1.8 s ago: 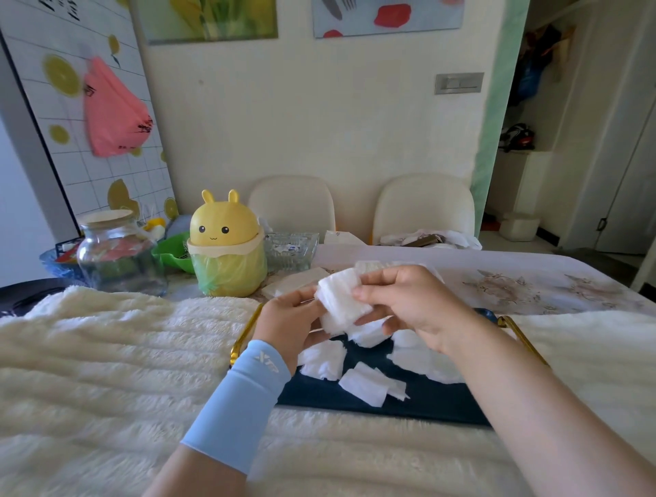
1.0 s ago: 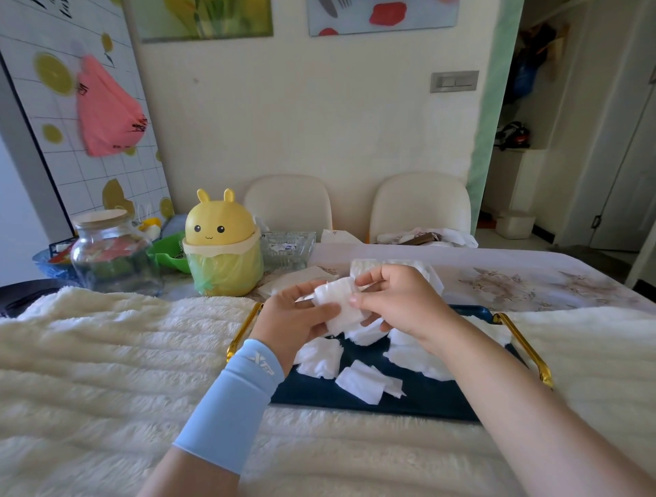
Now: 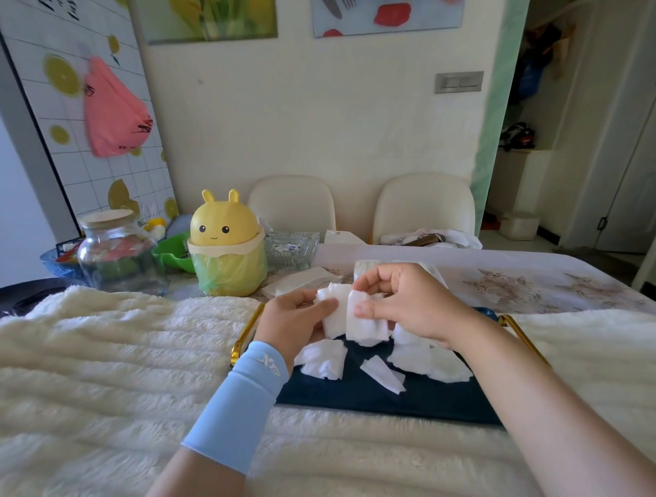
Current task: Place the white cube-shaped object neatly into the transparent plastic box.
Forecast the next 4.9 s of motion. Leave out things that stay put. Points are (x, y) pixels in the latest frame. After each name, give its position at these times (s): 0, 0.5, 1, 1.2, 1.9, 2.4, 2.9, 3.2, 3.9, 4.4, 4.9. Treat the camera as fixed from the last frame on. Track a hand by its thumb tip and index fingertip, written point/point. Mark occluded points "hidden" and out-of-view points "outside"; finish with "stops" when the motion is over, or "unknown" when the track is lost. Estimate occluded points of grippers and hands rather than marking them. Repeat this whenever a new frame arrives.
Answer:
stack of white cotton pads: (333, 308) (359, 311) (330, 306) (333, 307) (348, 309) (339, 304) (346, 308) (337, 306) (334, 303) (355, 312) (354, 306)
white cotton pad: (382, 373) (382, 373) (388, 378) (373, 355) hidden hidden hidden hidden hidden hidden hidden
left hand: (334, 303)/(334, 300) (354, 301)/(357, 300) (331, 316)/(325, 296) (325, 302)/(321, 294) (332, 296)/(342, 299) (337, 313)/(334, 292) (346, 316)/(339, 299) (337, 310)/(331, 297) (347, 306)/(335, 292) (336, 300)/(346, 298) (346, 315)/(346, 296)
right hand: (354, 311)/(354, 293) (345, 302)/(352, 270) (368, 378)/(372, 363) (358, 349)/(365, 343) (355, 299)/(361, 286) (395, 278)/(393, 272) (430, 350)/(405, 315) (438, 292)/(403, 290) (355, 297)/(362, 289) (360, 303)/(359, 292) (362, 309)/(358, 277)

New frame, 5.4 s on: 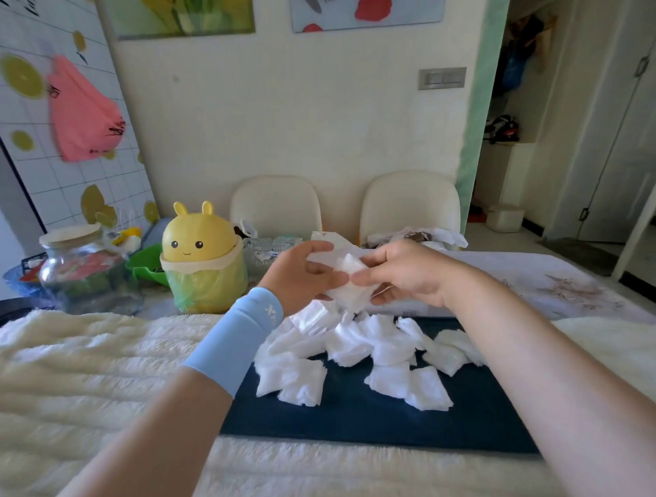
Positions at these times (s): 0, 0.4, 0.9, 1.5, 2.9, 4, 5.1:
stack of white cotton pads: (351, 284) (371, 263) (363, 280) (353, 283) hidden hidden hidden
left hand: (347, 276)/(336, 251) (360, 276)/(355, 282) (347, 290)/(350, 283) (344, 293)/(348, 279) (376, 276)/(388, 272) (370, 306)/(368, 303) (354, 303)/(367, 303)
right hand: (351, 283)/(347, 276) (373, 265)/(373, 264) (379, 288)/(381, 286) (360, 281)/(361, 293) (410, 275)/(399, 279) (382, 296)/(382, 298) (364, 299)/(374, 299)

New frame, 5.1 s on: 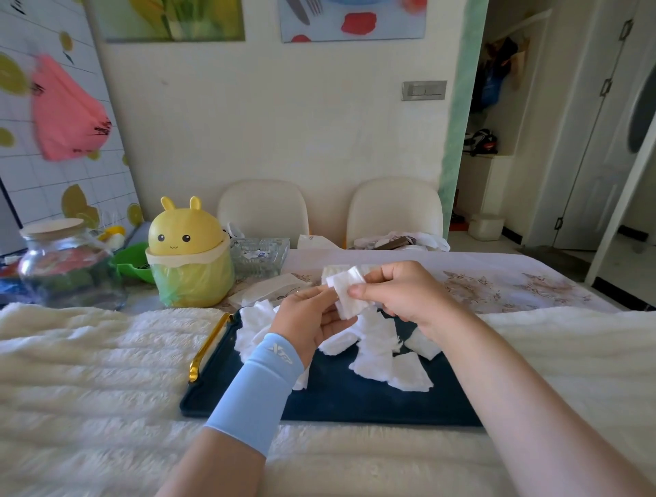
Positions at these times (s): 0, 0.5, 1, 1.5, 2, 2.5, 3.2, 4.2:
stack of white cotton pads: (347, 292) (332, 290) (320, 290) (315, 289) (319, 291) (352, 296) (350, 290) (348, 304)
white cotton pad: (376, 331) (376, 331) (368, 319) (373, 352) (366, 326) (370, 305) (352, 291) (368, 288)
left hand: (338, 292)/(351, 292) (336, 299)/(334, 292) (315, 291)/(318, 286) (309, 288)/(314, 287) (314, 289)/(316, 289) (358, 291)/(360, 295) (333, 287)/(345, 293) (340, 286)/(349, 296)
right hand: (348, 287)/(358, 288) (369, 300)/(368, 300) (364, 295)/(364, 302) (364, 324)/(341, 337) (366, 309)/(360, 305) (352, 288)/(353, 255) (351, 284)/(353, 276) (362, 282)/(360, 264)

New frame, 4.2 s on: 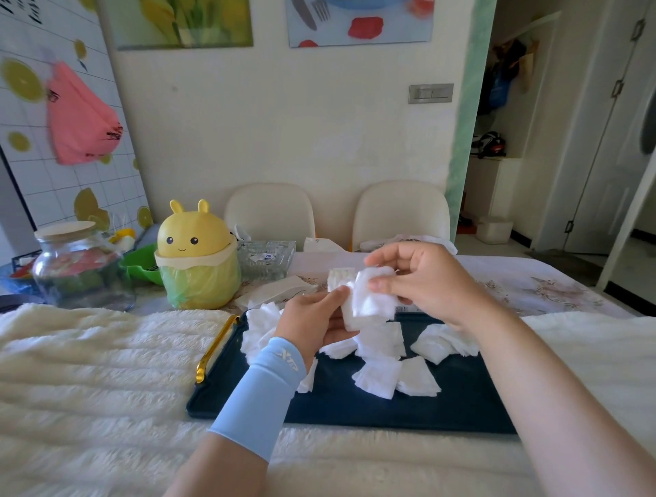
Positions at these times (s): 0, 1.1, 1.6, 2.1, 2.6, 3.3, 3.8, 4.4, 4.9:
stack of white cotton pads: (354, 307) (325, 294) (322, 290) (349, 295) (357, 287) (361, 274) (356, 279) (351, 278) hidden
left hand: (346, 289)/(355, 300) (323, 292)/(324, 294) (315, 285)/(319, 291) (336, 284)/(346, 291) (351, 288)/(346, 271) (350, 285)/(350, 274) (335, 281)/(348, 274) (337, 280)/(348, 272) (351, 271)/(354, 264)
right hand: (368, 286)/(366, 267) (356, 332)/(368, 325) (380, 285)/(380, 288) (350, 287)/(355, 288) (359, 285)/(353, 257) (379, 274)/(378, 269) (370, 264)/(371, 282) (362, 266)/(359, 286) (387, 256)/(379, 259)

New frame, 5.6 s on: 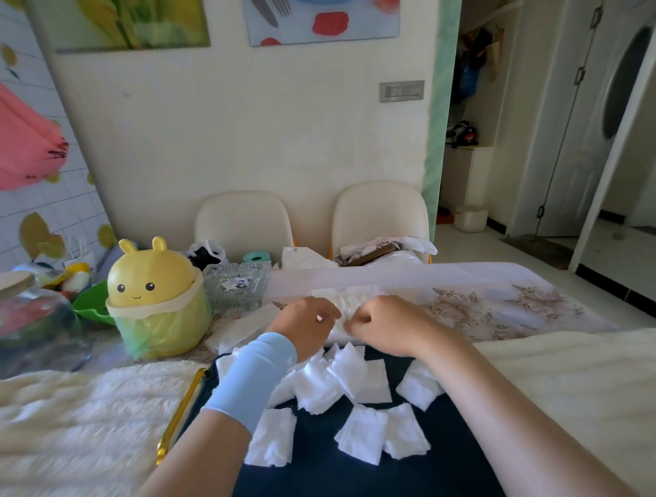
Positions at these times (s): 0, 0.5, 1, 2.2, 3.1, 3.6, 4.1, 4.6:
stack of white cotton pads: hidden (348, 339) (326, 351) (327, 357) (330, 368) (311, 357) (330, 374) (334, 371)
left hand: (327, 314)/(342, 318) (360, 334)/(349, 340) (321, 351)/(324, 349) (309, 344)/(325, 347) (330, 380)/(337, 363) (298, 351)/(301, 349) (322, 361)/(334, 362) (333, 382)/(341, 366)
right hand: (346, 328)/(367, 341) (347, 327)/(352, 335) (366, 377)/(374, 358) (324, 342)/(325, 337) (320, 352)/(321, 334) (352, 402)/(361, 388) (326, 368)/(320, 345) (331, 343)/(331, 346)

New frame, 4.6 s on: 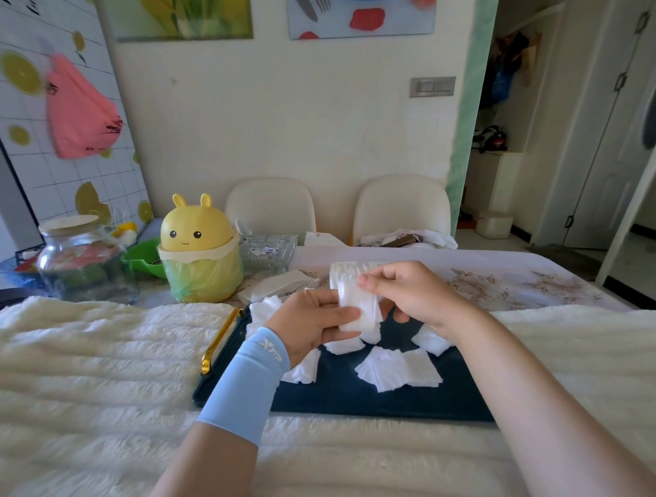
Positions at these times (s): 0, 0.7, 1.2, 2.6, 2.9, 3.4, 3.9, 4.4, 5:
stack of white cotton pads: (359, 304) (358, 295) (343, 290) (358, 298) (357, 309) (349, 308) (345, 303) (357, 307) (360, 298)
white cotton pad: (421, 369) (421, 369) (421, 369) (421, 369) (421, 369) (421, 379) (404, 301) (375, 292) hidden
left hand: (358, 312)/(366, 302) (360, 285)/(355, 287) (308, 276)/(324, 269) (351, 291)/(354, 287) (354, 296)/(354, 297) (347, 300)/(346, 298) (340, 289)/(338, 295) (349, 291)/(356, 295) (360, 296)/(359, 295)
right hand: (358, 280)/(358, 285) (358, 277)/(356, 282) (361, 273)/(357, 278) (363, 285)/(356, 276) (362, 291)/(358, 282) (415, 382)/(412, 363) (401, 291)/(391, 277) (369, 284)/(366, 270) (357, 285)/(363, 271)

